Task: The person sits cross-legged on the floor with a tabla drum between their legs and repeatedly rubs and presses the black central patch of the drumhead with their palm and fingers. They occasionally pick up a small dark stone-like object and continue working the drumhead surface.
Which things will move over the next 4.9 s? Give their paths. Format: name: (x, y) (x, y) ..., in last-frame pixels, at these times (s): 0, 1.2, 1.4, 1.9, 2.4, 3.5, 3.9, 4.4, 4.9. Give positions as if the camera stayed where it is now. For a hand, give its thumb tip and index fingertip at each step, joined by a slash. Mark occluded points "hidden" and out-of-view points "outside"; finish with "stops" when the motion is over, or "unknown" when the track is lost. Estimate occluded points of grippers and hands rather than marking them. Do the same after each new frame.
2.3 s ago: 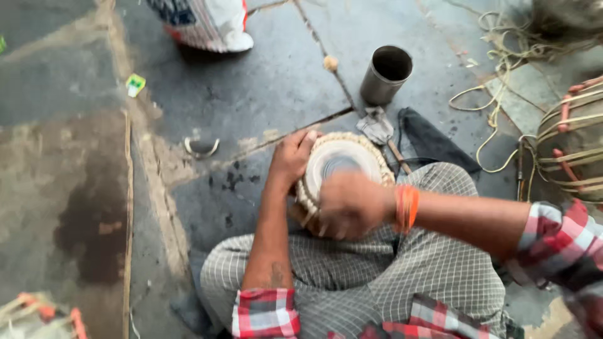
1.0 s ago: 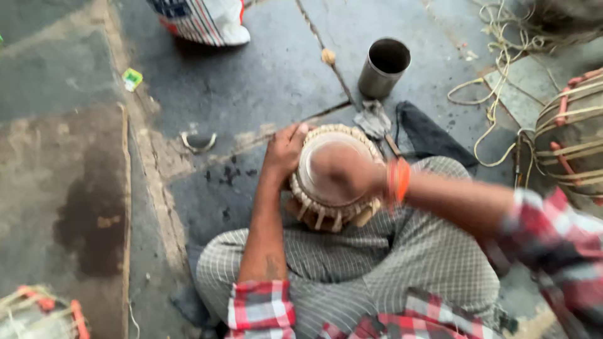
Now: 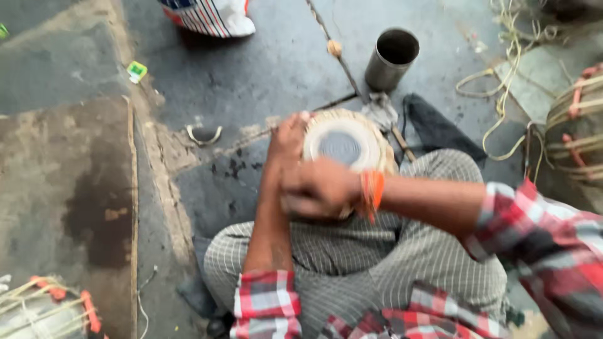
small tabla drum: (343, 160) (344, 165) (346, 160) (345, 167) (345, 169) (349, 168) (346, 170) (350, 166) (349, 175)
left hand: (306, 115)/(315, 118) (314, 119)/(314, 118) (317, 122)/(322, 116) (323, 117)/(330, 117) (324, 117)/(330, 115) (324, 122)/(332, 122) (326, 123)/(336, 123) (323, 124)/(332, 124) (320, 125)/(327, 120)
right hand: (291, 197)/(302, 188) (323, 151)/(330, 136) (325, 201)/(331, 188) (332, 183)/(335, 167) (332, 150)/(340, 132) (332, 203)/(340, 177) (335, 155)/(345, 132) (341, 200)/(358, 176) (318, 153)/(321, 136)

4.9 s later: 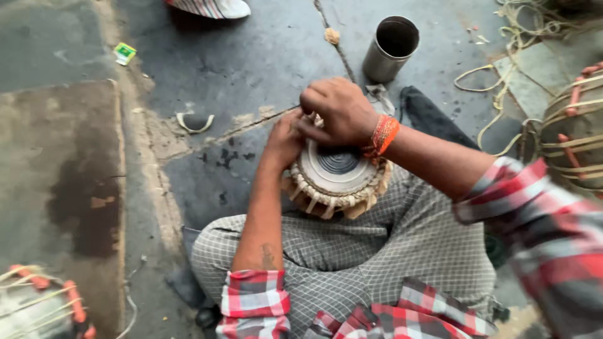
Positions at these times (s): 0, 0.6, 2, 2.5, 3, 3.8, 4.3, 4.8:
small tabla drum: (337, 166) (339, 166) (338, 151) (339, 154) (340, 154) (336, 154) (328, 157) (318, 157)
left hand: (309, 114)/(316, 109) (307, 110)/(313, 111) (341, 191)/(296, 154) (343, 195)/(298, 157) (341, 194)/(298, 158) (346, 203)/(312, 195) (337, 214)/(309, 205) (342, 198)/(321, 187)
right hand: (304, 143)/(309, 124) (313, 148)/(319, 132) (374, 214)/(364, 166) (399, 178)/(385, 146) (416, 145)/(408, 106) (395, 181)/(389, 134) (380, 183)/(379, 140) (356, 210)/(353, 181)

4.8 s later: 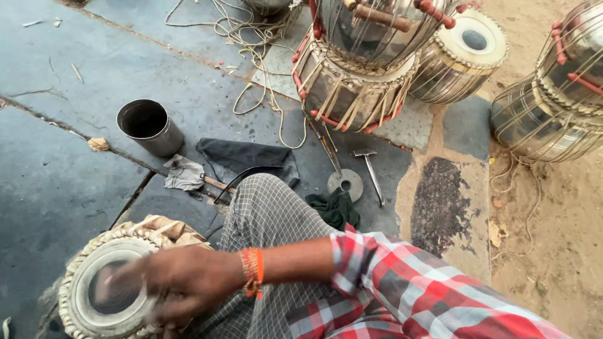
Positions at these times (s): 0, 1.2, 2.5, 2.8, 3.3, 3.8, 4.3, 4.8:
small tabla drum: (127, 281) (139, 270) (143, 263) stops
smooth black polishing stone: hidden outside (19, 338) (18, 336) (48, 331) (41, 330) (50, 333) outside
left hand: (186, 292)/(160, 300) (184, 306)/(149, 326) (30, 304)/(33, 304) (40, 311)/(21, 311) (26, 320)/(29, 314) (8, 322)/(28, 320) (17, 320)/(30, 316) (21, 338)/(15, 325)
right hand: (155, 329)/(113, 318) (155, 297)/(113, 270) (142, 295)/(100, 259) (121, 280)/(92, 251) (145, 291)/(100, 268) (155, 293)/(114, 269) (158, 294)/(116, 266) (144, 297)/(118, 266)

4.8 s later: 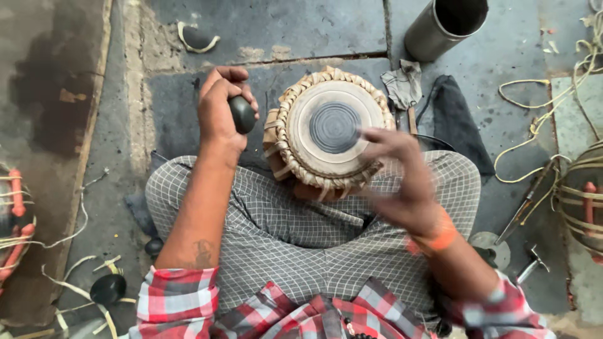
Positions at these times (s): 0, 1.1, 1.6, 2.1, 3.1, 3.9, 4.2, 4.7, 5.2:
smooth black polishing stone: (241, 115) hidden hidden hidden (331, 81) hidden hidden hidden hidden
dark grey sheet with black powder: (455, 121) (455, 121) (460, 132) (460, 127) (490, 139) (495, 120) stops
left hand: (235, 87)/(241, 74) (348, 144)/(360, 132) (369, 92)/(378, 80) (369, 91)/(363, 93) (349, 75)/(341, 84) (393, 111)/(380, 105) (373, 80)/(360, 85) (370, 63)/(356, 69) (378, 83)/(366, 84)
right hand: (350, 186)/(363, 141) (464, 142)/(477, 118) (458, 173)/(460, 165) (473, 151)/(483, 152) (458, 164)/(470, 149) (468, 158)/(477, 133) (462, 151)/(476, 135) (462, 152)/(473, 133) (469, 148)/(478, 140)

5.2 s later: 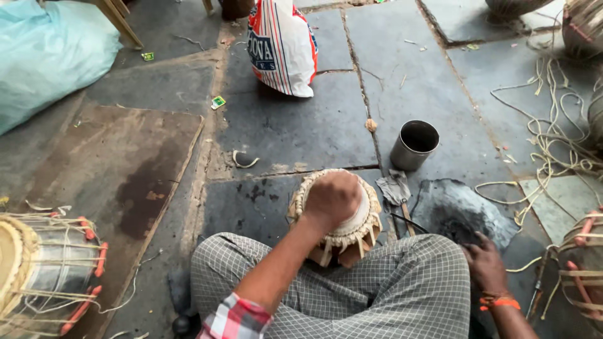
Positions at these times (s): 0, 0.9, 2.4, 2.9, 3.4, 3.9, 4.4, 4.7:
smooth black polishing stone: hidden (271, 192) hidden (281, 206) stops
left hand: (355, 185)/(346, 186) (277, 178)/(277, 180) (318, 175)/(317, 172) (327, 186)/(310, 166) (346, 199)/(348, 185) (357, 182)/(339, 146) (369, 197)/(342, 160) (361, 202)/(338, 161)
right hand: (454, 241)/(462, 234) (471, 236)/(478, 227) (456, 235)/(469, 224) (438, 212)/(449, 194) (360, 238)/(397, 186) (353, 245)/(396, 195) (408, 216)/(438, 176) (558, 191)/(518, 116)

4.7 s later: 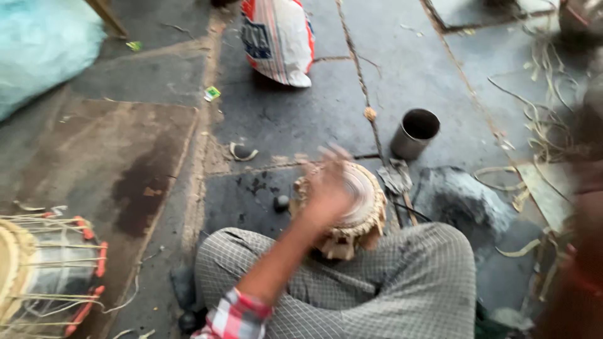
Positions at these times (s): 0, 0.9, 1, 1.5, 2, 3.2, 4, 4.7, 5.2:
left hand: (363, 197)/(339, 156) (366, 192)/(338, 154) (384, 218)/(368, 176) (366, 197)/(343, 158) (375, 227)/(360, 176) (373, 218)/(359, 176) (380, 207)/(359, 169) (379, 205)/(355, 165) (386, 215)/(363, 172)
right hand: (577, 194)/(533, 115) outside outside (515, 181)/(517, 159) (460, 238)/(479, 218) (506, 215)/(485, 216) (472, 209)/(474, 210) stops

